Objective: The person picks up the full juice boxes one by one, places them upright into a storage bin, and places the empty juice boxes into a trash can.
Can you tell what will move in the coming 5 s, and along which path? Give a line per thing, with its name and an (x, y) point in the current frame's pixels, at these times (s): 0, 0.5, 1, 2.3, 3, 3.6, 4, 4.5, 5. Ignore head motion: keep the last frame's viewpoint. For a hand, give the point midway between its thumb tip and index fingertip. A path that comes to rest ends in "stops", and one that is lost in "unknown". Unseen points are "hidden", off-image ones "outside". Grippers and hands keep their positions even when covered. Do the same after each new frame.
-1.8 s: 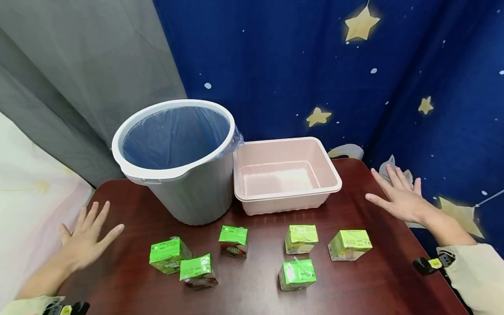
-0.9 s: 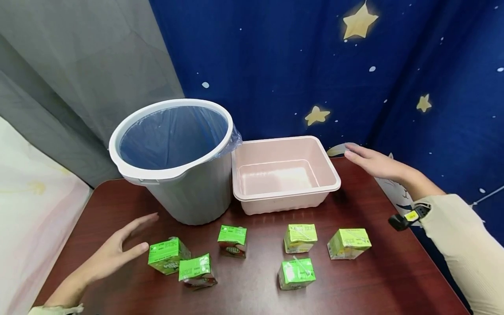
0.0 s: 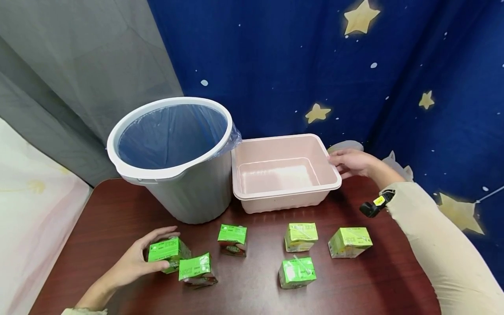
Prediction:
green juice box: (169, 255) (169, 255) (169, 253) (178, 223) (237, 200) (275, 177) (288, 163) (297, 153) (292, 147)
left hand: (167, 245) (171, 251) (170, 247) (182, 214) (241, 191) (280, 164) (293, 150) (303, 139) (297, 135)

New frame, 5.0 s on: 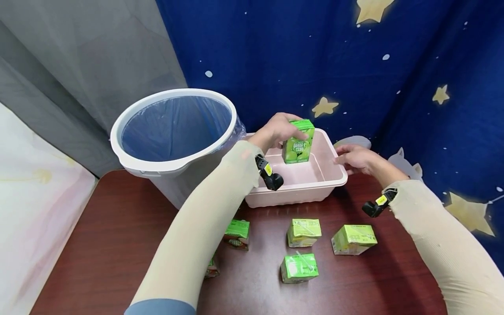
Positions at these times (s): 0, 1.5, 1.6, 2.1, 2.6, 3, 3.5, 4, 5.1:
green juice box: (298, 143) (290, 156) (290, 157) (291, 159) stops
left hand: (303, 129) (291, 147) (291, 149) (291, 152) (289, 155) (290, 155) (300, 138) (302, 134) (291, 176)

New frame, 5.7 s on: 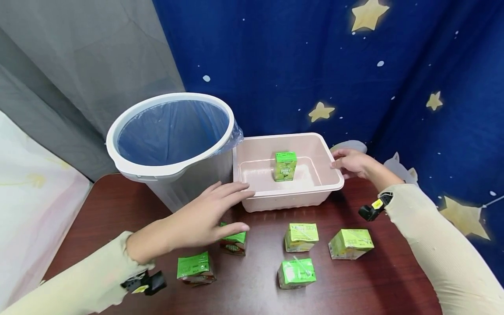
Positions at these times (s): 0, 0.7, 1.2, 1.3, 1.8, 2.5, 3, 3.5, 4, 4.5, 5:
green and red juice box: (196, 269) (196, 269) (196, 269) (199, 266) (200, 266) (199, 268) (198, 266) (188, 261) (193, 245) (210, 222) (235, 210)
left hand: (247, 211) (192, 238) (197, 257) (199, 258) (204, 267) (203, 263) (202, 261) (190, 259) (190, 242) (210, 221) (244, 202)

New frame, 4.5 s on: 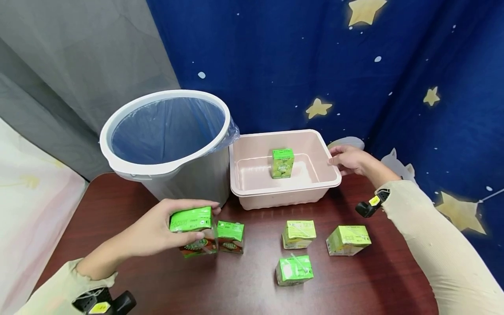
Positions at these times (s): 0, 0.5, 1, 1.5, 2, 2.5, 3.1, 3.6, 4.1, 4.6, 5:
green and red juice box: (194, 231) (229, 211) (250, 187) (263, 167) (268, 159) (266, 156) (262, 155) (260, 156) (260, 159) (259, 164) (259, 165)
left hand: (206, 220) (240, 200) (259, 173) (270, 152) (277, 146) (274, 144) (265, 145) (260, 147) (258, 152) (258, 157) (259, 159)

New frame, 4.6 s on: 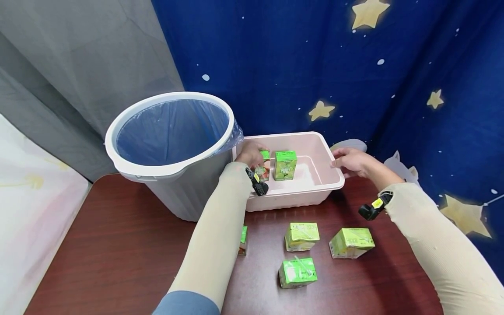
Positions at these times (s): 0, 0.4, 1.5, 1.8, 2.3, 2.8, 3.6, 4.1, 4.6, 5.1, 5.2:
green and red juice box: (243, 240) (243, 240) (243, 240) (243, 240) (243, 240) (243, 240) (232, 238) (233, 239) (235, 240) (240, 228) (242, 226)
left hand: (260, 159) (261, 161) (277, 165) (274, 173) (248, 201) (233, 224) (242, 235) (242, 237) (244, 235) (249, 221) (252, 218)

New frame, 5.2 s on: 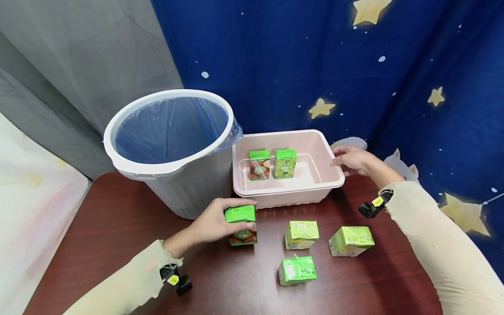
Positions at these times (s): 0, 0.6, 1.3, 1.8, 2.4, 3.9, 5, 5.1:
green and red juice box: (242, 225) (260, 198) (290, 173) (285, 163) (282, 165) (276, 177) stops
left hand: (251, 216) (272, 188) (301, 158) (294, 149) (289, 155) (281, 176) (280, 168) (281, 166)

